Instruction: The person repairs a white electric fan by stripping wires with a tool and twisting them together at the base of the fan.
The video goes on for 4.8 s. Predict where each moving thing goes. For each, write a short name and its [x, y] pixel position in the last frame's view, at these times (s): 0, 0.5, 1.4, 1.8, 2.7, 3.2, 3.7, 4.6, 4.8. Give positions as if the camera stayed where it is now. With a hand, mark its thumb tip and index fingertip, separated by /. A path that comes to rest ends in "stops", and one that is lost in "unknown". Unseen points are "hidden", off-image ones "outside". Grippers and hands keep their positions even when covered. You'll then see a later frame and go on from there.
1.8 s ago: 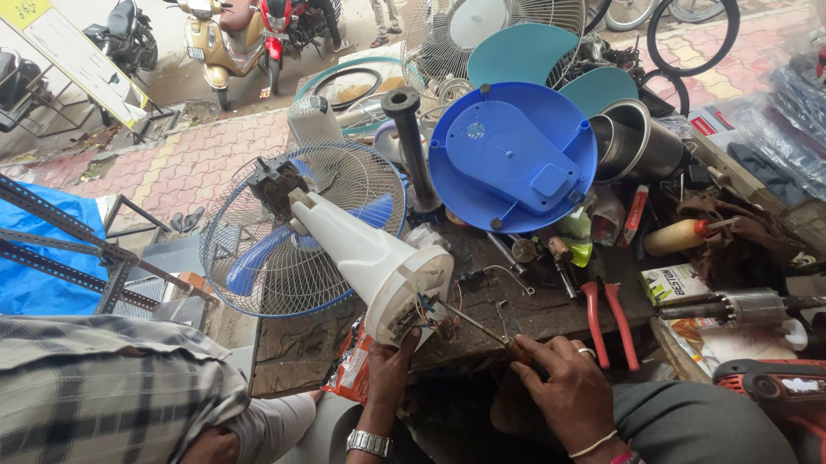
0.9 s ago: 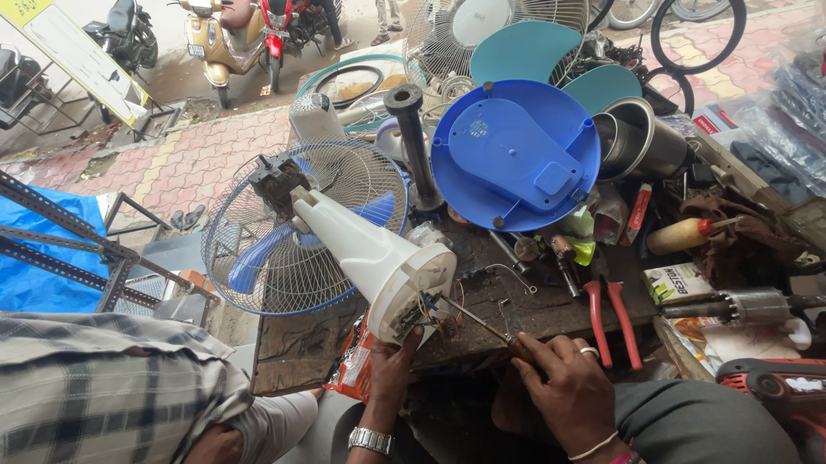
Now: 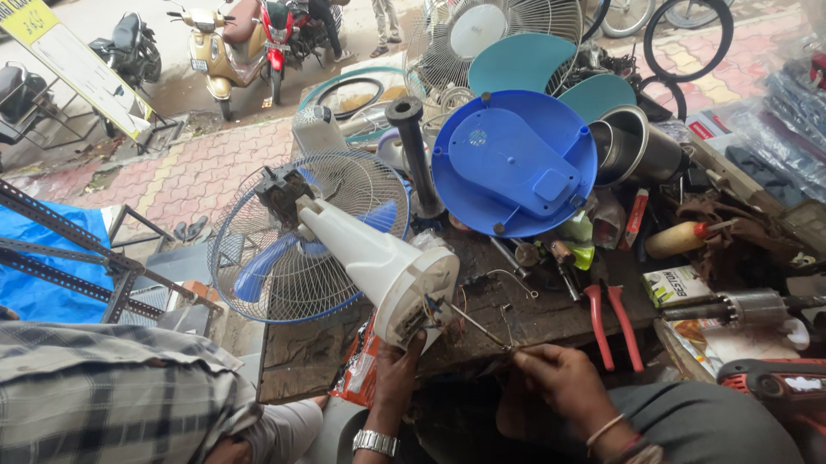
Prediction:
screwdriver with dark handle: [507, 347] [494, 357] [507, 346] [506, 348] stops
right hand: [517, 357]/[511, 357] [505, 370]/[508, 358] [519, 371]/[527, 345] [521, 374]/[529, 347] [521, 374]/[529, 347] [519, 374]/[530, 351] [523, 363]/[522, 363] [520, 363]/[521, 359] [520, 370]/[529, 359]

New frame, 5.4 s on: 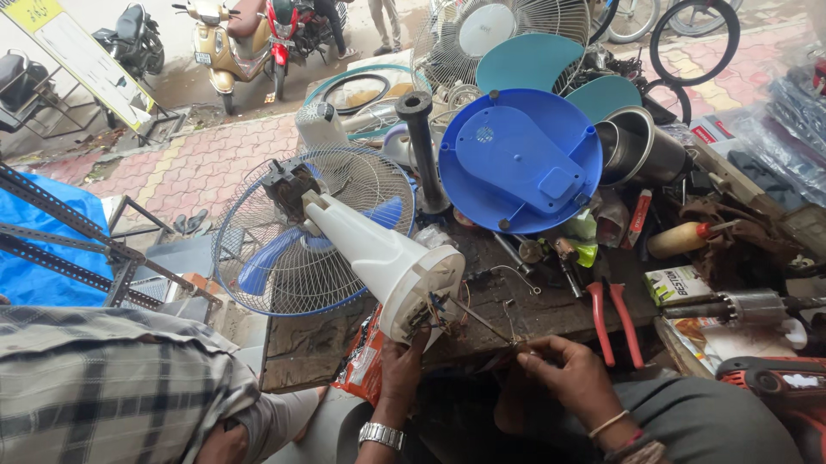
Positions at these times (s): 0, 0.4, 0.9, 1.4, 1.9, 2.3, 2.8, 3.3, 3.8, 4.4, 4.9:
white table fan with blue blades: [374, 253] [373, 253] [372, 255] [373, 252] [370, 249] [375, 253] [378, 257] [371, 256] [370, 253] [365, 258] [353, 260]
screwdriver with dark handle: [511, 343] [510, 344] [476, 388] [465, 391] [464, 386] [469, 389] [476, 388] [541, 363] [637, 275] hidden hidden
left hand: [428, 327]/[423, 316] [427, 327]/[423, 312] [429, 326]/[424, 312] [428, 326]/[424, 314] [426, 326]/[424, 320] [428, 329]/[424, 320] [436, 333]/[426, 313] [433, 336]/[408, 307] [434, 347]/[421, 308] [431, 352]/[421, 308] [430, 348]/[407, 291]
right hand: [520, 356]/[521, 345] [532, 343]/[521, 356] [500, 419]/[504, 392] [479, 401]/[475, 399] [483, 386]/[471, 412] [484, 415]/[490, 386] [500, 403]/[491, 408] [556, 379]/[556, 377] [629, 301]/[651, 266] [593, 191]/[545, 197] [464, 284]/[451, 253]

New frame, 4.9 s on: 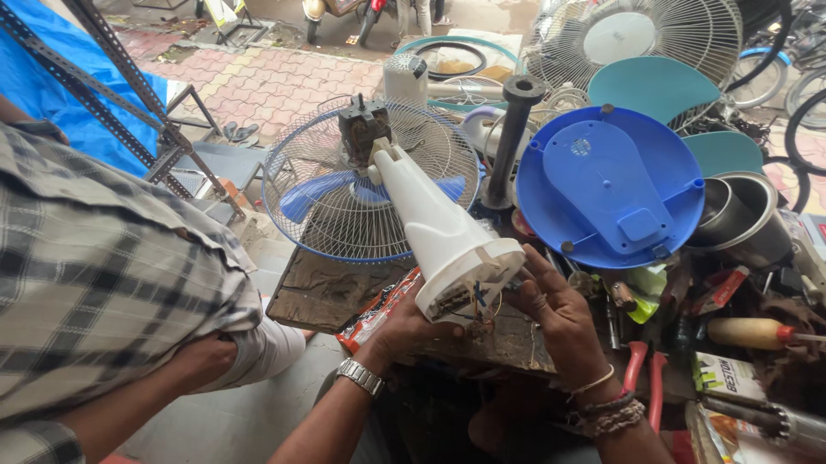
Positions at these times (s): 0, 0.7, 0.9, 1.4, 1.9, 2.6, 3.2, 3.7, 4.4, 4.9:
left hand: [459, 334]/[452, 269] [465, 334]/[447, 261] [462, 333]/[450, 258] [462, 325]/[431, 259] [465, 336]/[450, 258] [445, 345]/[412, 283] outside outside outside outside
right hand: [528, 284]/[520, 248] [516, 291]/[520, 249] [516, 292]/[520, 249] [514, 294]/[521, 251] [513, 305]/[525, 259] [570, 323]/[570, 290] outside outside outside/[485, 413] [506, 450]/[534, 392]

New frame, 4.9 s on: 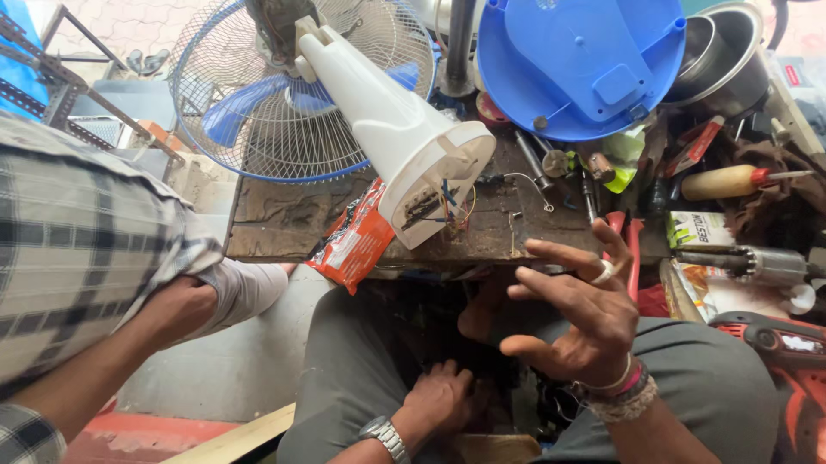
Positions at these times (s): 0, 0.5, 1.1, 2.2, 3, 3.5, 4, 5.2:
left hand: [480, 392]/[467, 381] [485, 415]/[478, 408] [443, 302]/[395, 266] [460, 323]/[425, 168] outside [315, 98]/[302, 101] [399, 221]/[356, 177] [428, 219]/[407, 173]
right hand: [497, 335]/[521, 271] [507, 374]/[512, 295] [469, 270]/[492, 187] [530, 277]/[581, 158] [556, 150]/[642, 65] [573, 183]/[649, 109] [504, 210]/[508, 185] [516, 187]/[504, 193]

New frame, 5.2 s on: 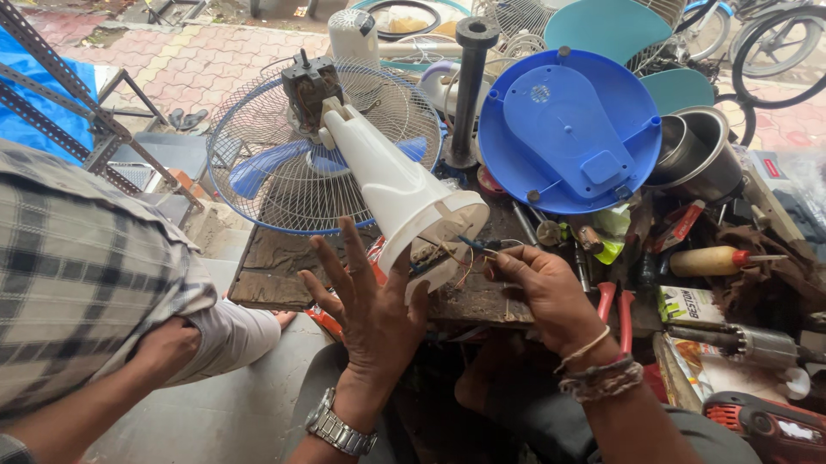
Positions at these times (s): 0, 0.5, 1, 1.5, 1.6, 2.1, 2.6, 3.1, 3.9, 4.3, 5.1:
left hand: [423, 279]/[407, 237] [458, 307]/[447, 273] [464, 286]/[457, 271] [461, 285]/[451, 283] [457, 283]/[448, 283] [451, 278]/[453, 262] [454, 280]/[442, 281] [438, 330]/[425, 310] [397, 284]/[413, 280] [423, 295]/[425, 282] [404, 335]/[407, 331]
right hand: [504, 256]/[493, 260] [486, 270]/[474, 276] [485, 276]/[474, 282] [477, 280]/[479, 269] [479, 277]/[485, 269] [488, 273]/[477, 289] [476, 290]/[477, 273] [487, 268]/[489, 282] [508, 254]/[514, 254] [501, 258]/[505, 255] [502, 250]/[507, 242]

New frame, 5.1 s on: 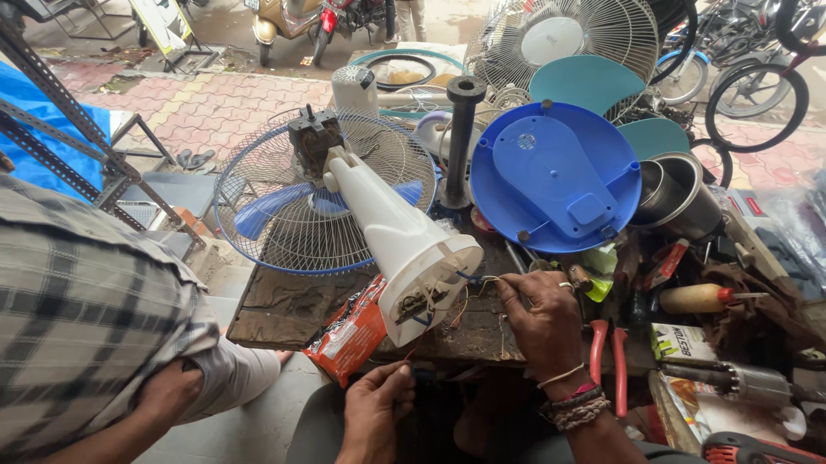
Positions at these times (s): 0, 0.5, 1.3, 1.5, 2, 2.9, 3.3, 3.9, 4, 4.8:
orange plastic packet: [350, 334] [350, 334] [350, 334] [350, 334] [350, 334] [350, 334] [350, 334] [360, 329] [364, 333] [404, 344]
left hand: [406, 369]/[410, 365] [387, 384]/[385, 378] [398, 393]/[403, 401] [387, 383]/[395, 389] [357, 308]/[267, 270] [431, 377]/[438, 381] [416, 378]/[426, 385] [363, 357]/[335, 320] [372, 367]/[341, 310] [349, 420]/[348, 387]
right hand: [499, 284]/[504, 277] [498, 286]/[503, 278] [508, 289]/[512, 281] [501, 293]/[503, 284] [519, 289]/[527, 268] [432, 364]/[422, 367] [436, 382]/[429, 380] [511, 356]/[505, 345] [515, 350]/[514, 338] [491, 349]/[478, 322]

